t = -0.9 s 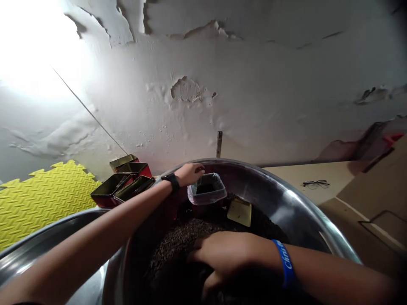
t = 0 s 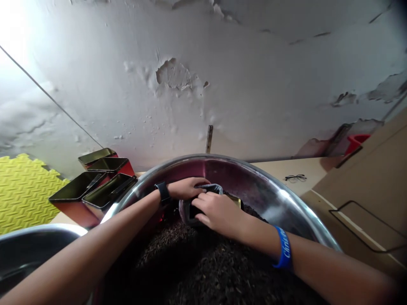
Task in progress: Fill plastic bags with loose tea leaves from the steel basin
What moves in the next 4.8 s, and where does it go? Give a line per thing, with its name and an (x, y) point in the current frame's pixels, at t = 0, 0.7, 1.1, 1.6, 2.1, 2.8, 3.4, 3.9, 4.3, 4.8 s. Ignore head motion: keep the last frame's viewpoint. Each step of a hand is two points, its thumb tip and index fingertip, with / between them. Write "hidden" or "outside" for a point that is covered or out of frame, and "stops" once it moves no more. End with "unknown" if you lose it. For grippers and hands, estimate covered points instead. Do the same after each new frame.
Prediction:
right hand: (197, 216)/(197, 209) (182, 256)/(186, 246) (195, 216)/(196, 210) outside/(189, 286) (195, 211)/(194, 207) outside/(184, 269) (196, 205)/(198, 203) (183, 279)/(184, 262) outside/(195, 275) (196, 208)/(198, 204)

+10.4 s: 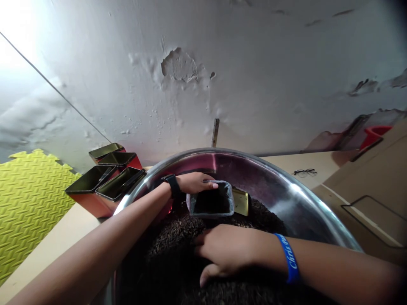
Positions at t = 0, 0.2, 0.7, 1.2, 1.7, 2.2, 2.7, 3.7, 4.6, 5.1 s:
left hand: (218, 186)/(219, 184) (219, 186)/(219, 185) (216, 185)/(218, 185) (217, 186)/(217, 184) (217, 186)/(217, 184) (209, 186)/(217, 186) stops
right hand: (199, 294)/(203, 262) outside/(200, 275) (201, 206)/(205, 201) (198, 280)/(193, 253) outside/(206, 275) (205, 210)/(206, 204) (210, 302)/(183, 247) (202, 221)/(194, 215) (184, 281)/(185, 260) (194, 221)/(197, 216)

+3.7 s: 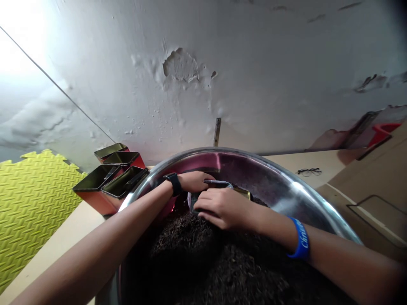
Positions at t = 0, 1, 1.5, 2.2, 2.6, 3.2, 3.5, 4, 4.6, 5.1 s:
left hand: (213, 185)/(218, 184) (214, 186)/(217, 186) (213, 185)/(219, 184) (215, 186)/(219, 184) (216, 186)/(219, 184) (216, 186)/(219, 185) (216, 186)/(219, 184) (216, 186)/(220, 185) (211, 186)/(218, 183) (215, 180)/(213, 176)
right hand: (203, 218)/(196, 213) (185, 275)/(186, 255) (195, 218)/(199, 213) outside/(203, 279) (195, 233)/(196, 220) (195, 280)/(190, 258) (207, 287)/(202, 245) (190, 261)/(195, 241) (202, 214)/(204, 205) (202, 215)/(207, 203)

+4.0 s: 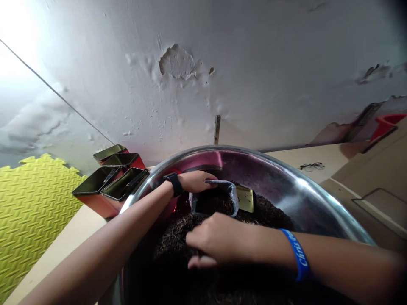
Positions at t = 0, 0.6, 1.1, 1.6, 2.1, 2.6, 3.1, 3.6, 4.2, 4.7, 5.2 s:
red tin lined with a plastic bag: (214, 199) (212, 200) (211, 192) (211, 184) (214, 187) (214, 189) (213, 189) (214, 186) (214, 187) (215, 192) (216, 191)
left hand: (217, 185)/(221, 183) (213, 185)/(220, 182) (216, 179)/(214, 175) (205, 165)/(208, 163) (205, 173)/(209, 171) (206, 175)/(211, 173) (206, 175)/(211, 173) (199, 173)/(208, 170) (203, 173)/(208, 172) (209, 178)/(215, 177) (209, 177)/(214, 176)
right hand: (194, 264)/(198, 243) (204, 214)/(206, 205) (204, 216)/(209, 203) (201, 207)/(202, 191) (202, 200)/(208, 196) (201, 208)/(203, 199) (208, 197)/(213, 192) (196, 222)/(197, 208) (216, 295)/(210, 293) (209, 199)/(208, 191) (195, 298)/(194, 252)

